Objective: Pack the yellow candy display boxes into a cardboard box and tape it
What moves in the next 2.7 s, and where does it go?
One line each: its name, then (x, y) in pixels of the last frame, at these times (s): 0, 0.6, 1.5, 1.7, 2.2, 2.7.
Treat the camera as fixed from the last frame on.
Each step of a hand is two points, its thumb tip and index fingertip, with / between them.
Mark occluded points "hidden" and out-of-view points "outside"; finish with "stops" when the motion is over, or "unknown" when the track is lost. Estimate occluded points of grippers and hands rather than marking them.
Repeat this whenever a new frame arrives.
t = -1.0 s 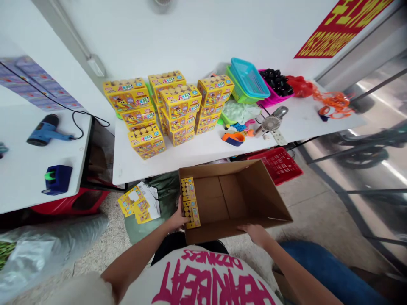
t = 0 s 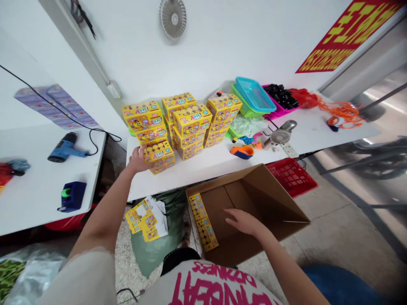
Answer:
yellow candy display box: (157, 153) (185, 180) (238, 220) (231, 214) (227, 231) (217, 230)
yellow candy display box: (162, 165) (162, 165) (161, 161) (161, 168) (222, 197) (206, 203)
left hand: (154, 167)/(145, 148) (185, 204)/(182, 203) (166, 167)/(156, 153) (171, 171)/(157, 160) (235, 209)/(218, 193) (220, 200)/(205, 201)
right hand: (228, 221)/(224, 211) (188, 173)/(195, 176) (233, 214)/(252, 215) (225, 216)/(238, 208) (219, 226)/(226, 218) (217, 230)/(224, 217)

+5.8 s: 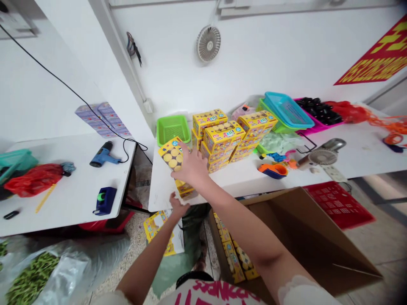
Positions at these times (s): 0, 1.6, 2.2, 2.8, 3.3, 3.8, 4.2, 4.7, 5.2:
yellow candy display box: (174, 156) (263, 247) (261, 247) (264, 253) stops
yellow candy display box: (181, 178) (254, 215) (247, 215) (248, 220) stops
yellow candy display box: (184, 186) (184, 186) (184, 186) (187, 177) (160, 200) (155, 248) (284, 229) (272, 217) (267, 216)
yellow candy display box: (188, 195) (188, 195) (188, 195) (188, 195) (185, 181) (206, 196) (309, 243) (292, 247) (300, 247)
left hand: (186, 202)/(176, 187) (260, 224)/(272, 226) (255, 231)/(265, 228) (188, 177)/(200, 175) (151, 198)/(166, 189) (139, 249)/(165, 224) (274, 222)/(297, 220) (274, 213)/(282, 216) (269, 217)/(277, 217)
right hand: (174, 174)/(182, 144) (264, 263)/(268, 245) (261, 262)/(269, 244) (250, 251)/(252, 243) (180, 188)/(194, 175) (211, 219)/(219, 191) (315, 259)/(329, 239) (293, 254)/(295, 236) (307, 255)/(299, 241)

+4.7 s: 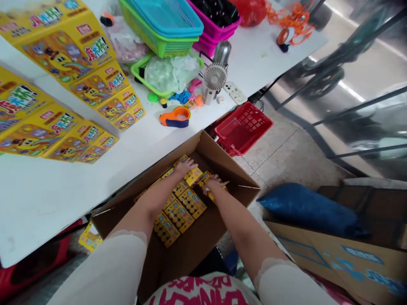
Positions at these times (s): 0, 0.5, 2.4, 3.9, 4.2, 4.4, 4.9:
yellow candy display box: (212, 186) (211, 186) (204, 195) stops
yellow candy display box: (16, 106) (16, 106) outside hidden (126, 202) (179, 176) (193, 166)
yellow candy display box: (41, 131) (41, 131) (41, 131) (97, 180) (222, 182) (224, 182) (220, 180)
left hand: (187, 168)/(197, 165) (188, 172)/(196, 166) outside unknown
right hand: (207, 196)/(212, 176) (210, 197)/(210, 182) (148, 217)/(156, 200) outside/(53, 151) (209, 208)/(231, 169) (217, 193)/(232, 166) (217, 198)/(217, 167)

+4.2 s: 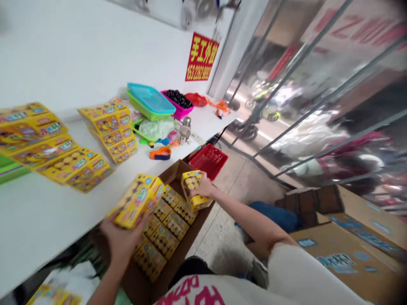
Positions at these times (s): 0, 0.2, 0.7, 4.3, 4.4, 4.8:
yellow candy display box: (137, 202) (166, 192) (175, 190) (178, 189) stops
yellow candy display box: (196, 189) (199, 194) (196, 197) (192, 202) stops
left hand: (153, 213)/(128, 210) (174, 197)/(156, 197) (183, 192)/(172, 197) (84, 203)/(82, 194) (65, 199)/(53, 189) (80, 187)/(44, 176)
right hand: (189, 197)/(198, 175) (194, 197)/(201, 179) (196, 207)/(193, 185) (179, 204)/(178, 205) (176, 207)/(174, 207) (151, 242)/(153, 238)

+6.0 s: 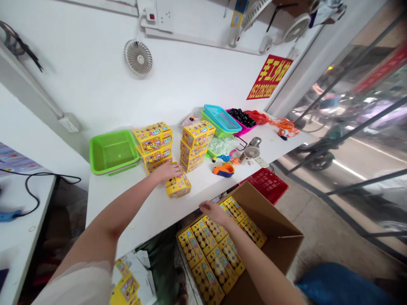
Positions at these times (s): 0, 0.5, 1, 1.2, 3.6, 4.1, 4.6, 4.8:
yellow candy display box: (175, 175) (174, 197) (172, 243) (212, 234) (194, 247) stops
yellow candy display box: (179, 189) (181, 179) (215, 197) (246, 226) (212, 280) stops
yellow candy display box: (153, 137) (153, 137) (153, 137) (153, 137) (153, 137) (162, 149) (166, 164) (169, 165)
yellow candy display box: (157, 154) (157, 154) (157, 154) (157, 154) (158, 155) (164, 170) (174, 191) (176, 192)
yellow candy display box: (159, 165) (159, 165) (159, 165) (159, 165) (160, 167) (165, 180) (171, 190) (174, 193)
yellow candy display box: (160, 175) (160, 175) (160, 175) (160, 175) (162, 175) (165, 188) (168, 200) (169, 203)
right hand: (202, 208)/(199, 207) (165, 186)/(180, 172) (209, 213)/(227, 188) (243, 246)/(260, 222) unknown

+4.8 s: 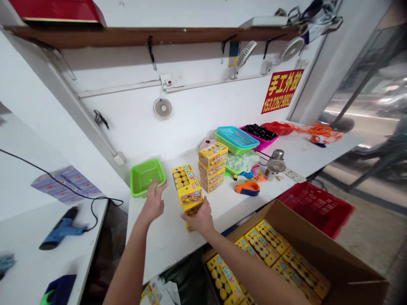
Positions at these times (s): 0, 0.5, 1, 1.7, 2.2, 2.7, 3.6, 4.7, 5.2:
yellow candy display box: (186, 184) (187, 185) (224, 228) (240, 261) (238, 261) (239, 264) stops
yellow candy display box: (193, 207) (191, 203) (281, 234) (293, 294) outside outside stops
yellow candy display box: (191, 219) (191, 219) (191, 219) (191, 219) (191, 219) (194, 202) (159, 243) (256, 250) (256, 248)
yellow candy display box: (191, 228) (191, 228) (191, 228) (191, 228) (191, 228) (191, 228) (191, 209) (305, 286) hidden
left hand: (160, 200)/(166, 181) (177, 181)/(195, 178) (207, 231)/(229, 212) (243, 263)/(252, 264) (243, 276)/(254, 272) (193, 204)/(201, 201) (144, 245)/(165, 228) (259, 249)/(265, 251) (255, 253)/(263, 250)
right hand: (182, 214)/(204, 196) (184, 206)/(202, 192) (287, 260)/(302, 236) outside/(314, 293) outside unknown

